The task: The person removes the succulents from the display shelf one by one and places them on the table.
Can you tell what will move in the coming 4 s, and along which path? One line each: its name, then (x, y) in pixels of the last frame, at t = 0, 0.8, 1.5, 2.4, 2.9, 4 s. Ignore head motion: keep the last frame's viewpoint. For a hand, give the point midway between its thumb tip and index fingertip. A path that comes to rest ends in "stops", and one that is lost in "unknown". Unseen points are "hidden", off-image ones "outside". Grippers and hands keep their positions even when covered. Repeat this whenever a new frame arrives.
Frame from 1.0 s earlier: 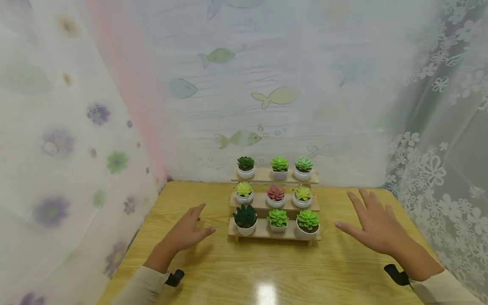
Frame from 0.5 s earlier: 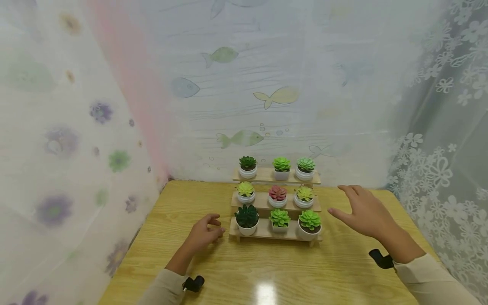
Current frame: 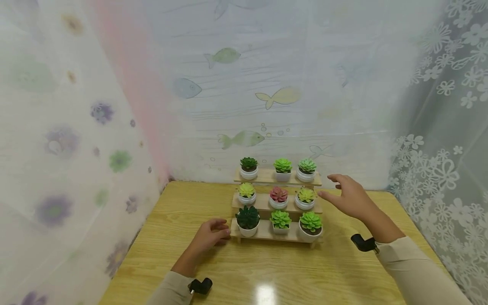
pale mint succulent in round white pot: (307, 170) (307, 170) (307, 170) (310, 173) (301, 185) (260, 235)
right hand: (320, 184) (308, 174) (303, 172) (309, 174) (301, 186) (259, 238)

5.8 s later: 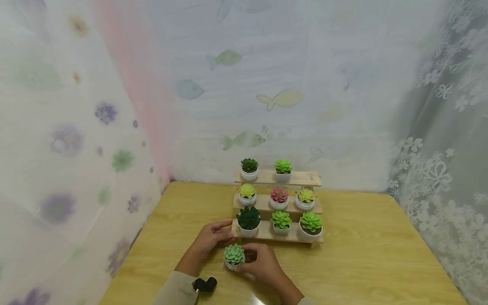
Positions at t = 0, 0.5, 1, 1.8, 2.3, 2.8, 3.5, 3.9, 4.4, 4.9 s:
right hand: (234, 258) (232, 257) (232, 256) (232, 252) (237, 247) (245, 230) (254, 207) (261, 193) (266, 180) (271, 172)

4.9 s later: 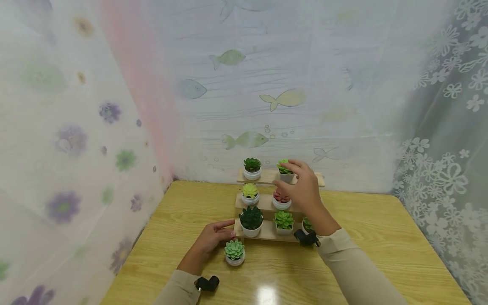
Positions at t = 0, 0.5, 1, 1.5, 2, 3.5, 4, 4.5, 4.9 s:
bright green succulent in square white pot: (285, 170) (285, 170) (285, 170) (286, 169) (287, 169) (286, 173) (285, 185) (281, 198) (277, 210)
right hand: (275, 173) (279, 167) (284, 164) (283, 166) (282, 172) (280, 178) (279, 190) (275, 202) (272, 214)

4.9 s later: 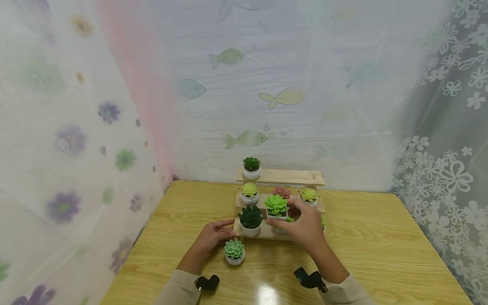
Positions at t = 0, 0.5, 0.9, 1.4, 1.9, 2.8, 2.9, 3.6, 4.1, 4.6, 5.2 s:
bright green succulent in square white pot: (277, 208) (272, 227) (269, 239) (264, 245) (261, 249) (260, 251) stops
right hand: (272, 213) (268, 234) (267, 247) (262, 252) (262, 254) (261, 257) (261, 257) (260, 258) (259, 257) (261, 253) (262, 238)

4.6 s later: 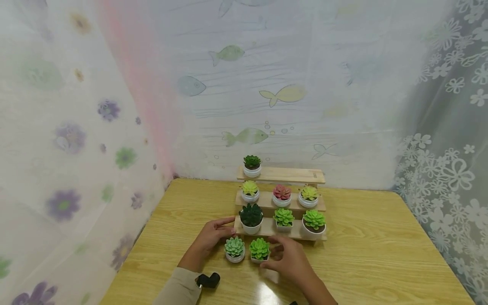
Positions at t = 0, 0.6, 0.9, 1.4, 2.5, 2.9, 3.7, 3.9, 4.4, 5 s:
right hand: (261, 251) (263, 237) (261, 225) (259, 207) (256, 179) (255, 173) (253, 172) (252, 172) (248, 173) (248, 174)

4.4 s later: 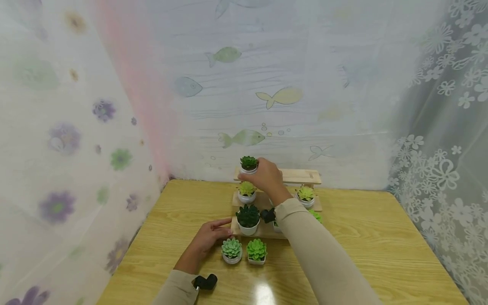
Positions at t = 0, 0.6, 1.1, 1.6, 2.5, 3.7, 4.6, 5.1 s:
small dark green succulent in round white pot: (249, 165) (249, 166) (249, 165) (254, 168) (263, 181) (279, 222) (282, 243) (281, 248)
right hand: (245, 171) (245, 172) (245, 171) (250, 172) (260, 186) (276, 227) (279, 245) (278, 252)

